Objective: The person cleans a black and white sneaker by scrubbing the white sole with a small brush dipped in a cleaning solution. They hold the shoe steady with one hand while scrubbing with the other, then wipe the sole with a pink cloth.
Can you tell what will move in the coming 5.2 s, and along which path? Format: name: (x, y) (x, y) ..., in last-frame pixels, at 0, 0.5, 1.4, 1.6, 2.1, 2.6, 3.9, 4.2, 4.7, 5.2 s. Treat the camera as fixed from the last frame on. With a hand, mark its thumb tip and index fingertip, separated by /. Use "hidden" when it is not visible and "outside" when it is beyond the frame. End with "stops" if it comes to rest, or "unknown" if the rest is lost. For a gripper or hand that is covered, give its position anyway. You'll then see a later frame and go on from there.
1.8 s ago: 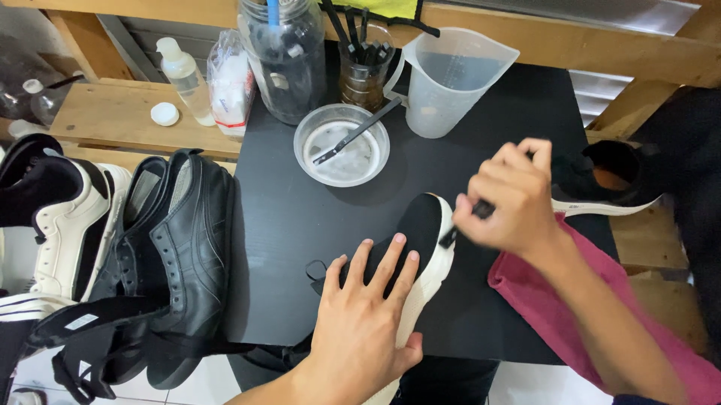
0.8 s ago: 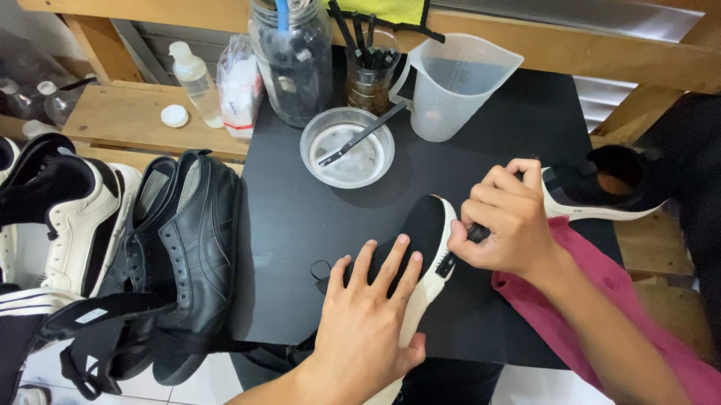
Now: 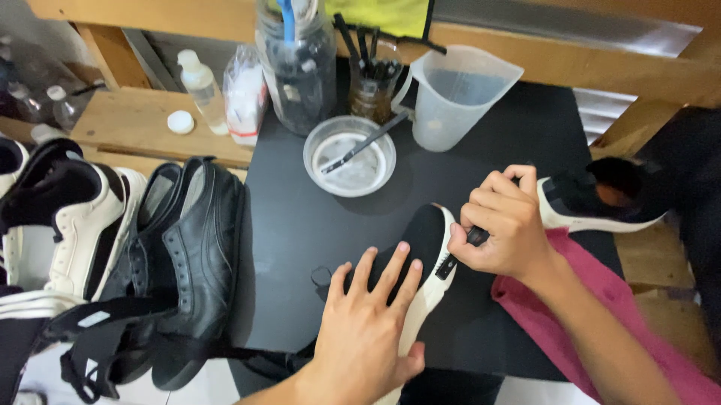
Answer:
small black scrubbing brush: (481, 234) (480, 250) (499, 231) (488, 254) (494, 252) (498, 249) (493, 234) (475, 237) (488, 191) (484, 206)
right hand: (458, 219)/(476, 235) (458, 235)/(472, 247) (486, 215)/(499, 233) (474, 238)/(480, 255) (479, 234)/(487, 253) (491, 231)/(498, 254) (481, 219)/(488, 242) (457, 219)/(476, 242) (474, 173)/(489, 198) (464, 192)/(480, 215)

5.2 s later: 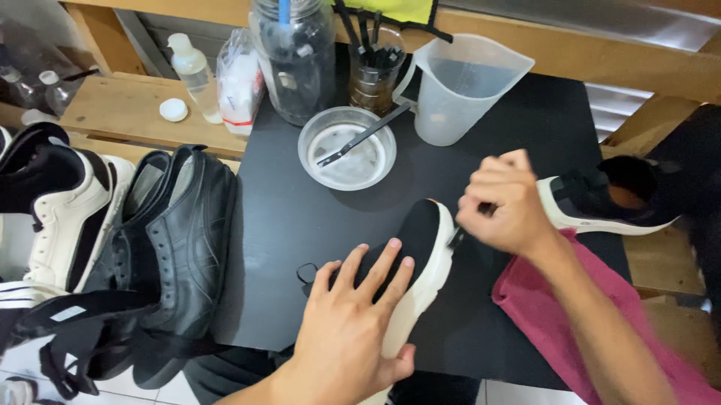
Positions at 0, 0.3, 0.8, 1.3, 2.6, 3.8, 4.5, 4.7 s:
black sneaker with white sole: (383, 297) (386, 298) (381, 291) (372, 268) (366, 264) (368, 272) stops
small black scrubbing brush: (488, 207) (484, 212) (483, 188) (478, 166) (473, 170) (473, 221) (491, 197) (492, 195)
left hand: (406, 353)/(412, 261) (406, 350)/(412, 263) (411, 343)/(412, 257) (397, 311)/(408, 223) (388, 292)/(405, 220) (393, 288)/(410, 230) (397, 291)/(407, 229) (397, 296)/(407, 228)
right hand: (467, 191)/(484, 216) (462, 194)/(479, 220) (462, 174)/(482, 197) (455, 152)/(477, 175) (454, 160)/(470, 181) (453, 203)/(468, 224) (465, 188)/(476, 214) (465, 175)/(488, 199)

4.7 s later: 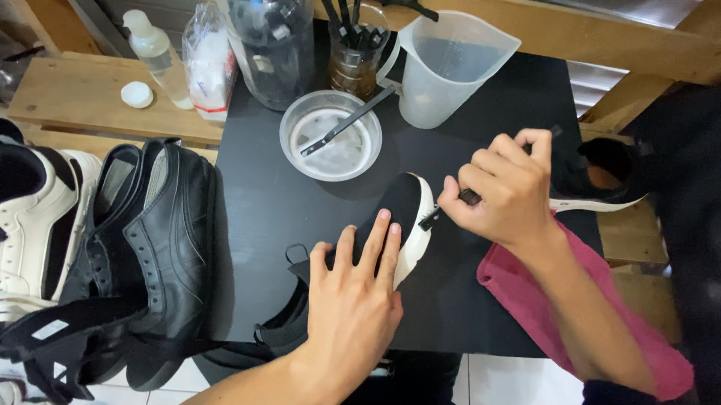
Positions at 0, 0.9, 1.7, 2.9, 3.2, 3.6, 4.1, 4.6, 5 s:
black sneaker with white sole: (358, 267) (361, 269) (355, 271) (342, 254) (345, 255) (348, 259) (354, 262) (353, 267) (352, 268)
small black scrubbing brush: (480, 189) (463, 194) (466, 189) (445, 188) (453, 154) (453, 170) (459, 215) (452, 240) (465, 208)
left hand: (389, 289)/(396, 224) (390, 287)/(399, 227) (386, 294)/(391, 225) (378, 287)/(376, 215) (379, 288)/(380, 216) (381, 290)/(384, 218) (385, 288)/(390, 222) (385, 290)/(386, 225) (384, 289)/(383, 224)
right hand: (453, 169)/(475, 193) (443, 179)/(454, 194) (443, 173)/(461, 192) (425, 172)/(442, 192) (439, 140)/(457, 164) (439, 156)/(455, 181) (449, 194)/(460, 223) (441, 219)/(453, 247) (457, 187)/(464, 217)

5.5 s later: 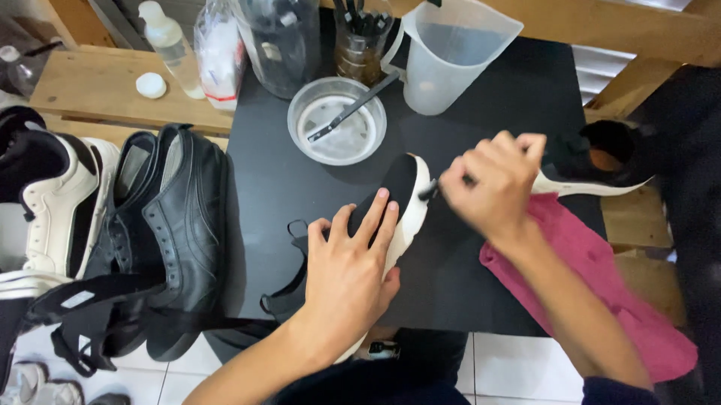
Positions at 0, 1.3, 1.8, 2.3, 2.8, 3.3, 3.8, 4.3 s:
black sneaker with white sole: (362, 244) (365, 245) (365, 245) (362, 243) (361, 242) (361, 241) (361, 240) (372, 227)
small black scrubbing brush: (472, 178) (454, 202) (452, 207) (455, 195) (456, 178) (462, 147) (464, 169) (478, 121)
left hand: (392, 269)/(393, 204) (393, 272)/(400, 207) (392, 271)/(399, 208) (391, 269)/(396, 206) (389, 269)/(396, 207) (391, 270)/(393, 204) (392, 270)/(395, 206) (396, 245)/(408, 184)
right hand: (465, 156)/(474, 183) (434, 183)/(447, 206) (433, 185)/(449, 209) (440, 175)/(451, 195) (440, 156)/(455, 181) (444, 135)/(458, 158) (436, 157)/(468, 176) (481, 126)/(456, 130)

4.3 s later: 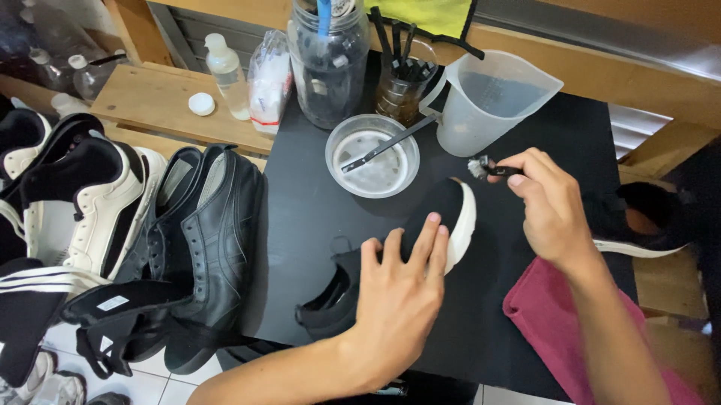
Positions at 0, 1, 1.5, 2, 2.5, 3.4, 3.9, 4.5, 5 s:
black sneaker with white sole: (399, 264) (396, 259) (397, 255) (387, 251) (401, 259) (414, 263) stops
small black scrubbing brush: (515, 172) (415, 153) (410, 125) (409, 149) (494, 238) (496, 246) (504, 240) (513, 231) (505, 237)
left hand: (420, 284)/(440, 226) (402, 325)/(411, 294) (403, 313)/(413, 291) (394, 328)/(405, 292) (411, 341)/(416, 289) (417, 342)/(428, 296) stops
right hand: (518, 177)/(492, 178) (403, 164)/(397, 153) (409, 129)/(402, 111) (409, 155)/(399, 142) (490, 224)/(505, 246) (479, 234)/(494, 249) (493, 225)/(504, 240) (503, 217)/(514, 235) (495, 222)/(505, 241)

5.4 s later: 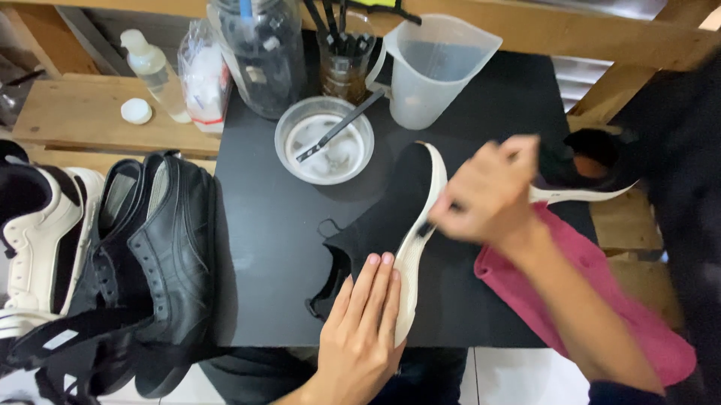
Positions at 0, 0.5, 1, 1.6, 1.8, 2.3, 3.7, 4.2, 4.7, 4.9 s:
small black scrubbing brush: (464, 199) (466, 197) (460, 204) (459, 198) (448, 214) (448, 215) (447, 220) (439, 229) (442, 224) (436, 234)
left hand: (393, 318)/(397, 273) (392, 320)/(397, 274) (393, 316)/(398, 272) (395, 317)/(395, 270) (391, 313)/(390, 269) (396, 318)/(391, 269) (392, 322)/(391, 272) (390, 319)/(390, 272) (392, 321)/(382, 275) (392, 320)/(383, 277)
right hand: (454, 186)/(464, 202) (457, 183)/(468, 200) (453, 192)/(460, 208) (447, 181)/(457, 201) (435, 200)/(447, 221) (434, 200)/(447, 218) (426, 207)/(437, 233) (424, 211)/(439, 232) (423, 207)/(440, 226) (419, 214)/(437, 237)

